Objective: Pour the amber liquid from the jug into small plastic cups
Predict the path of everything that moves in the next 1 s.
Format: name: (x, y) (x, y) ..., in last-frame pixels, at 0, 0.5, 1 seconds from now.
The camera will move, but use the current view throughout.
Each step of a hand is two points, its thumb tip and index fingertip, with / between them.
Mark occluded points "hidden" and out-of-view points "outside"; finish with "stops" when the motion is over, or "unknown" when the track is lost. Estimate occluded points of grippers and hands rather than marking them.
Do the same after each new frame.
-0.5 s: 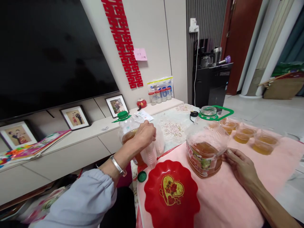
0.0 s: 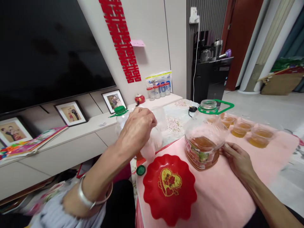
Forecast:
small clear plastic cup: (158, 119) (165, 168) (163, 170)
left hand: (153, 122)/(153, 126) (163, 174)/(161, 179) (204, 190)/(175, 151)
right hand: (222, 143)/(221, 143) (222, 143)/(222, 143) (222, 148)/(215, 138)

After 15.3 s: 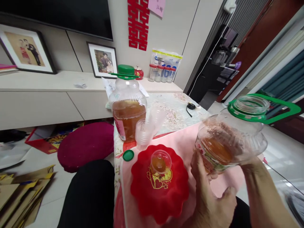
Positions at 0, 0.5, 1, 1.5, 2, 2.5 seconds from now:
open plastic jug with green handle: hidden hidden (212, 139) (215, 140) (218, 138) (218, 138)

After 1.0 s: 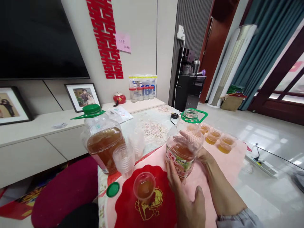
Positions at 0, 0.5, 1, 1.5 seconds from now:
right hand: (193, 151)/(179, 134) (198, 155)/(188, 136) (228, 136)/(228, 135) (175, 182)/(178, 191)

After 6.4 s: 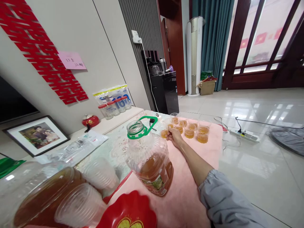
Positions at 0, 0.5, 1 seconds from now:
right hand: (167, 126)/(166, 127) (169, 132)/(168, 133) (173, 137)/(171, 138)

